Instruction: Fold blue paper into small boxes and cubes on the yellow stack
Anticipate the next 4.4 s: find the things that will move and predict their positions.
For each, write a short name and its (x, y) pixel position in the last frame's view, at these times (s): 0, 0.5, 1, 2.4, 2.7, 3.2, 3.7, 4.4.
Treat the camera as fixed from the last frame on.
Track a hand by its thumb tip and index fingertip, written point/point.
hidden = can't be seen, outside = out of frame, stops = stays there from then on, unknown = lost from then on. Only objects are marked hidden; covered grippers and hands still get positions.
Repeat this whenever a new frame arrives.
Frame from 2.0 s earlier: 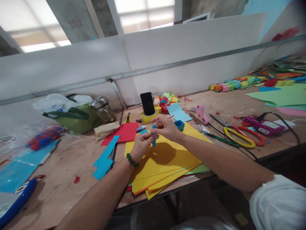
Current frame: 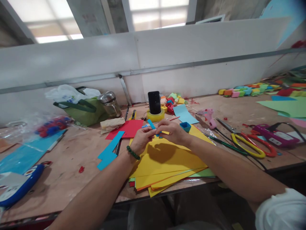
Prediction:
small blue paper strip: (153, 127) (153, 127) (154, 127) (159, 130) (159, 127) (159, 128) (160, 129) (180, 144)
left hand: (155, 129)/(152, 131) (155, 128)/(153, 128) (155, 129)/(152, 129) (158, 128)/(156, 134) (160, 131)/(158, 134) (160, 132)/(158, 135) (157, 129)/(159, 133) (181, 148)/(179, 150)
right hand: (154, 131)/(151, 133) (154, 131)/(150, 133) (153, 130)/(152, 133) (152, 126)/(158, 129) (154, 123)/(158, 128) (154, 124)/(160, 132) (153, 126)/(159, 131) (174, 145)/(174, 140)

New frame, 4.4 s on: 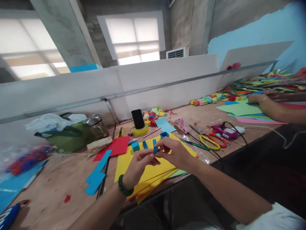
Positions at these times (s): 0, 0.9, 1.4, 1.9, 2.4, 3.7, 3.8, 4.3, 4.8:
small blue paper strip: (156, 150) (194, 205) (160, 181) (161, 171) (165, 178) (168, 180) (168, 179) (145, 148) (146, 149)
yellow-handled scissors: (203, 137) (203, 137) (211, 142) (228, 152) (214, 204) (214, 197) (214, 184) (203, 130) (199, 132)
left hand: (154, 153)/(156, 156) (193, 194)/(186, 198) (161, 170)/(161, 174) (161, 170)/(160, 182) (164, 176)/(164, 192) (169, 179)/(168, 189) (167, 178)/(167, 188) (144, 139)/(142, 144) (145, 143)/(141, 149)
right hand: (152, 152)/(152, 148) (198, 176)/(192, 172) unknown

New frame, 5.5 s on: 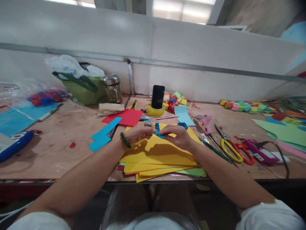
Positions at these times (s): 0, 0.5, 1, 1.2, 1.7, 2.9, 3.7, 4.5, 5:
small blue paper strip: (159, 134) (157, 136) (159, 130) (159, 129) (160, 126) (161, 128) (163, 128) (161, 132) (160, 135)
left hand: (155, 130)/(148, 130) (158, 129)/(153, 132) (159, 129)/(156, 128) (159, 129)/(158, 126) (159, 127)/(158, 124) (157, 130)/(159, 123) (162, 133)/(160, 138) (157, 135)/(157, 140) (159, 130)/(157, 137)
right hand: (158, 135)/(153, 134) (156, 135)/(153, 135) (154, 130)/(157, 128) (155, 128)/(159, 129) (155, 129)/(161, 124) (155, 130)/(161, 128) (156, 127)/(161, 133) (157, 130)/(159, 133) (159, 134)/(154, 134)

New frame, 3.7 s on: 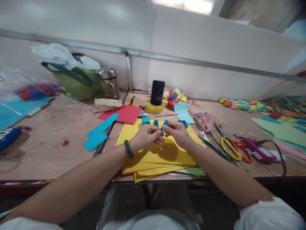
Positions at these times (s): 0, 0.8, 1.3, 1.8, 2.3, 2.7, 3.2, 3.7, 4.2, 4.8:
small blue paper strip: (164, 127) (161, 130) (159, 133) (159, 133) (161, 127) (160, 126) (161, 128) (163, 129) (161, 128) (161, 131)
left hand: (162, 131)/(159, 137) (156, 133)/(157, 138) (159, 128)/(156, 135) (157, 132)/(155, 138) (159, 124)/(156, 126) (160, 125)/(158, 131) (154, 128)/(154, 135) (161, 126)/(157, 133) (160, 129)/(158, 134) (157, 128)/(156, 134)
right hand: (156, 125)/(161, 131) (156, 128)/(158, 131) (159, 132)/(153, 132) (156, 128)/(159, 131) (156, 126)/(160, 130) (156, 127)/(157, 131) (158, 126)/(158, 128) (161, 126)/(159, 126) (158, 125)/(161, 129) (157, 126)/(162, 131)

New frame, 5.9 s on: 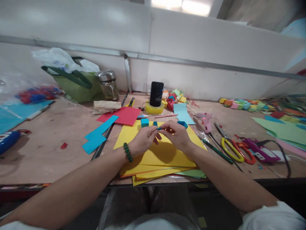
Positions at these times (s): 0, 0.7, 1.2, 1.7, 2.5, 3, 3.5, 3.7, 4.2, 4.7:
small blue paper strip: (159, 129) (159, 131) (159, 131) (157, 127) (164, 137) (161, 136) (159, 130) (160, 130) (160, 130) (160, 128)
left hand: (156, 129)/(155, 137) (162, 130)/(158, 138) (161, 130)/(158, 135) (160, 127)/(156, 134) (160, 139)/(157, 144) (162, 138)/(156, 139) (159, 132)/(156, 137) (159, 134)/(157, 137) (158, 132)/(158, 136) (158, 133)/(155, 139)
right hand: (155, 128)/(156, 129) (160, 130)/(156, 133) (159, 133)/(155, 134) (157, 135)/(153, 133) (157, 130)/(161, 139) (156, 131)/(162, 137) (156, 130)/(154, 126) (158, 128)/(153, 127) (163, 126)/(161, 126) (157, 129)/(156, 131)

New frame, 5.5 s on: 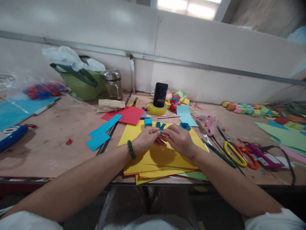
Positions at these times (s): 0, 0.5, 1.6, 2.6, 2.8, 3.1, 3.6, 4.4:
small blue paper strip: (163, 127) (164, 126) (166, 128) (166, 134) (165, 133) (163, 131) (164, 133) (165, 133)
left hand: (165, 130)/(160, 137) (163, 130)/(161, 134) (165, 130)/(160, 137) (163, 128)/(159, 133) (163, 129)/(159, 131) (166, 135)/(157, 131) (163, 132)/(156, 133) (161, 132)/(161, 132)
right hand: (161, 131)/(158, 135) (161, 133)/(157, 134) (160, 128)/(162, 132) (163, 128)/(162, 131) (164, 127)/(161, 130) (161, 128)/(161, 130) (164, 127)/(161, 126) (163, 127)/(161, 130)

